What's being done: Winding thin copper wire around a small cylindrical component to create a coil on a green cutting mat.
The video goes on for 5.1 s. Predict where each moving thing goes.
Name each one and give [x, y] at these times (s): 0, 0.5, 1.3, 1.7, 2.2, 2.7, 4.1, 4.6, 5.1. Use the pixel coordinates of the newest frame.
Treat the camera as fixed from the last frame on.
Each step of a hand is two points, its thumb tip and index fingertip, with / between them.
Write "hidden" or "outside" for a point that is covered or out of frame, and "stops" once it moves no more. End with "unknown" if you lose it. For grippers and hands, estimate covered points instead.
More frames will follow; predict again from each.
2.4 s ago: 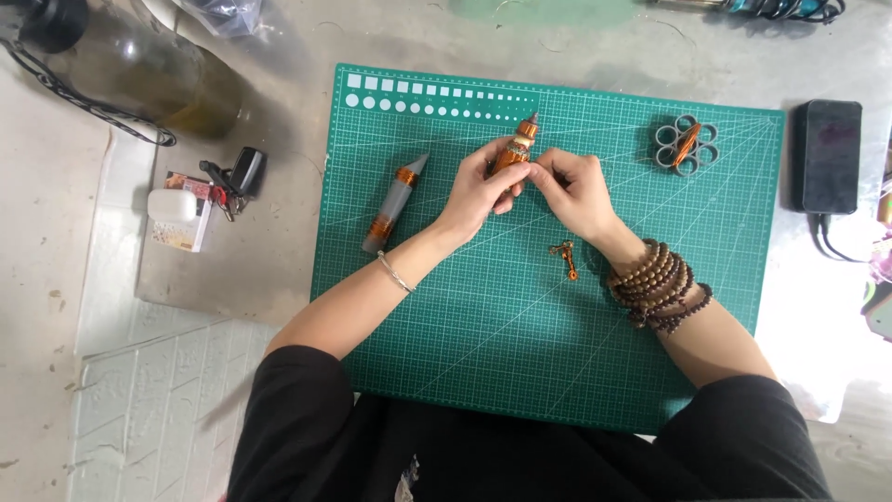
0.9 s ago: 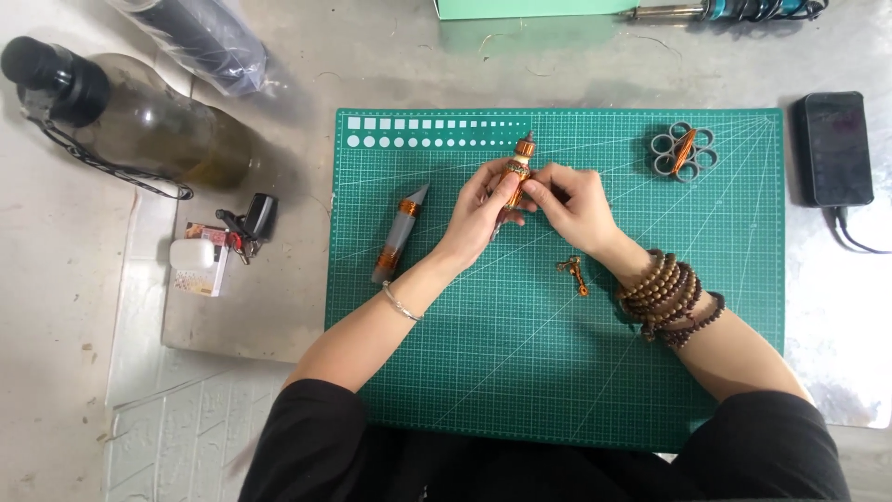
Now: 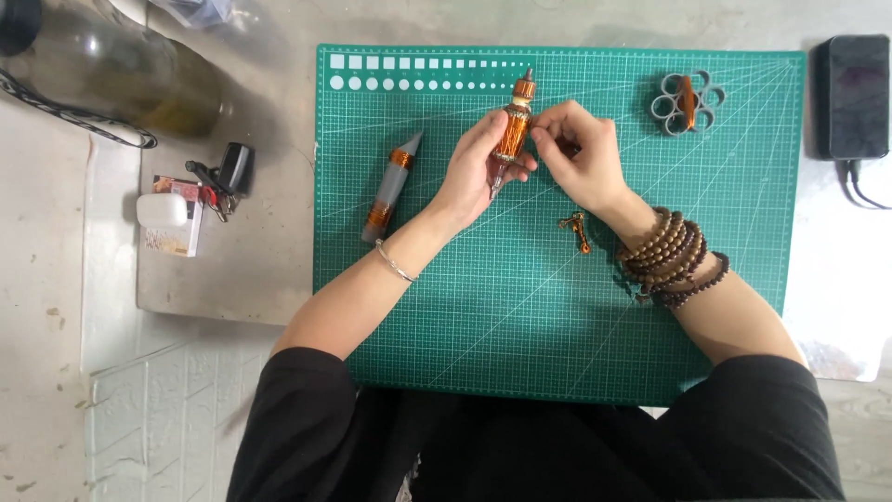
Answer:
left hand: [503, 117]/[526, 117] [512, 120]/[534, 114] [512, 138]/[532, 109] [510, 135]/[529, 107] [509, 137]/[530, 107] [502, 135]/[527, 112] [514, 145]/[532, 123] [513, 139]/[533, 120] [520, 126]/[529, 104]
right hand: [537, 129]/[535, 130] [533, 130]/[533, 134] [531, 135]/[540, 144] [531, 135]/[536, 143] [532, 137]/[538, 146] [531, 138]/[539, 152] [526, 142]/[533, 155] [527, 143]/[527, 150] [532, 134]/[534, 142]

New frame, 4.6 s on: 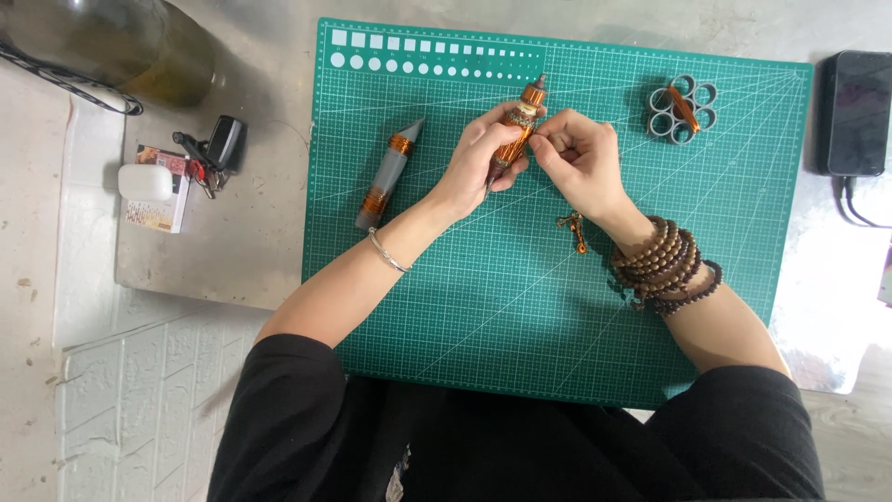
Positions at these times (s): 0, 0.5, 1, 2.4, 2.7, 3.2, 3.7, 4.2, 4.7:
left hand: [519, 132]/[540, 114] [527, 120]/[537, 98] [517, 133]/[535, 105] [528, 125]/[541, 111] [531, 120]/[541, 107] [529, 115]/[543, 111] [531, 122]/[539, 122] [525, 116]/[533, 120] [513, 109]/[525, 110]
right hand: [532, 138]/[532, 145] [538, 129]/[540, 137] [534, 136]/[535, 138] [531, 137]/[533, 141] [535, 140]/[537, 143] [549, 146]/[548, 144] [567, 135]/[568, 135] [579, 130]/[581, 133] [631, 101]/[635, 101]

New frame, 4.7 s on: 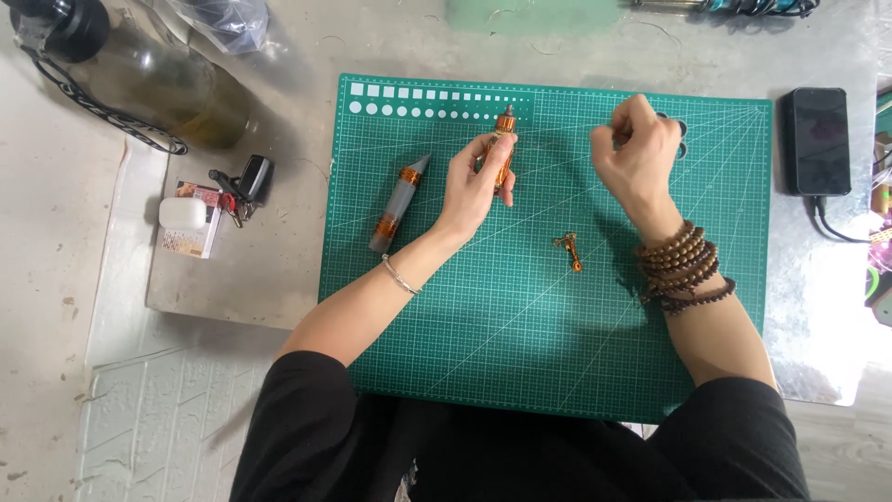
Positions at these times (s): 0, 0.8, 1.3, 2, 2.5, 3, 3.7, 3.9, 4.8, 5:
copper-wound motor armature: [502, 153] [500, 151] [500, 150] [465, 131] [438, 120] [413, 105] [384, 93] [379, 92] [443, 116] [469, 131]
gray ring spool with copper wire: [679, 139] [660, 146] [661, 112] [690, 128] [709, 118] [716, 111] [723, 106] [724, 105] [680, 122] [692, 107]
left hand: [508, 140]/[519, 142] [505, 141]/[520, 142] [503, 141]/[517, 141] [465, 108]/[485, 110] [434, 93]/[455, 94] [404, 78]/[428, 78] [367, 66]/[396, 63] [363, 66]/[392, 62] [445, 100]/[463, 102] [475, 119]/[488, 121]
right hand: [612, 134]/[615, 134] [689, 102]/[693, 102] [708, 93]/[714, 97] [738, 95]/[742, 97] [762, 91]/[767, 98] [760, 94]/[767, 101] [753, 101]/[754, 109] [754, 100]/[756, 111] [686, 140]/[677, 150] [706, 125]/[691, 106]

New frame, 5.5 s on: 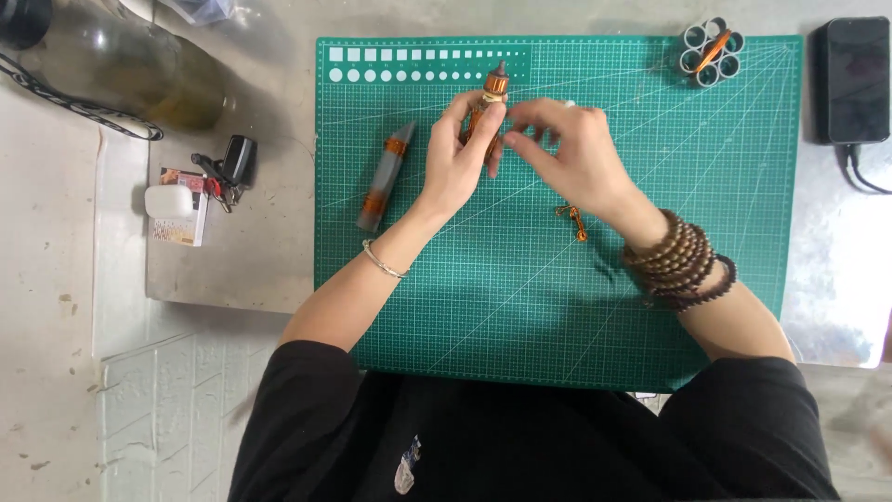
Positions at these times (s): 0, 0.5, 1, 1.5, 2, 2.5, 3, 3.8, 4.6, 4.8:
copper-wound motor armature: [488, 119] [489, 126] [493, 130] [497, 128] [511, 120] [511, 120] [508, 122] stops
left hand: [500, 109]/[507, 103] [479, 107]/[511, 101] [491, 131]/[522, 105] [498, 115]/[529, 89] [516, 125]/[529, 91] [504, 114]/[514, 87] [499, 111]/[520, 96] [509, 123]/[526, 104] [502, 113]/[524, 100] [497, 113]/[519, 101]
right hand: [508, 134]/[507, 130] [511, 129]/[510, 142] [510, 132]/[509, 144] [517, 129]/[516, 142] [518, 128]/[522, 141] [517, 119]/[515, 137] [525, 123]/[521, 139] [525, 122]/[517, 141] [524, 123]/[523, 143] [515, 125]/[514, 144]

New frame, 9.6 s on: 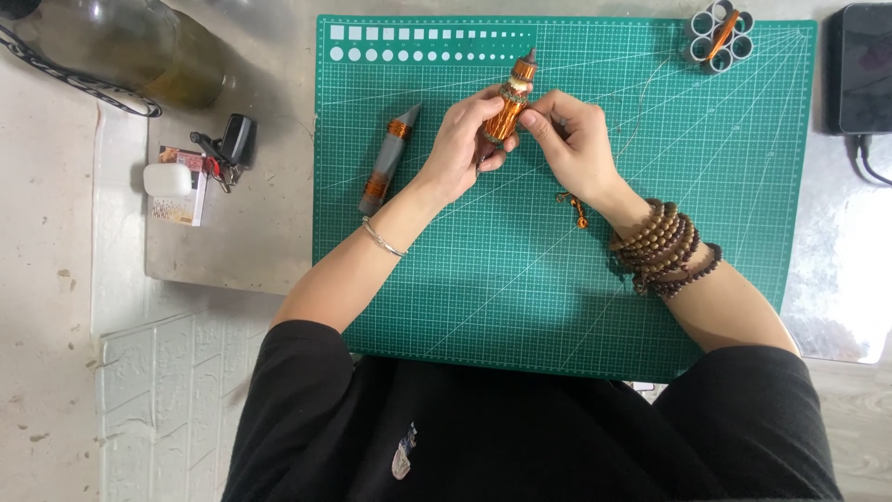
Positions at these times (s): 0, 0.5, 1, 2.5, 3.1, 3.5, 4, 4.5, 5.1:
left hand: [503, 99]/[526, 99] [499, 91]/[530, 87] [499, 95]/[519, 71] [498, 114]/[519, 97] [503, 122]/[529, 95] [503, 121]/[525, 99] [505, 109]/[528, 92] [505, 98]/[528, 83] [495, 109]/[525, 87]
right hand: [523, 112]/[529, 131] [528, 109]/[533, 129] [528, 108]/[537, 131] [518, 118]/[521, 139] [518, 118]/[516, 142] [515, 120]/[516, 144] [519, 113]/[520, 141] [518, 108]/[521, 130] [519, 112]/[522, 131]

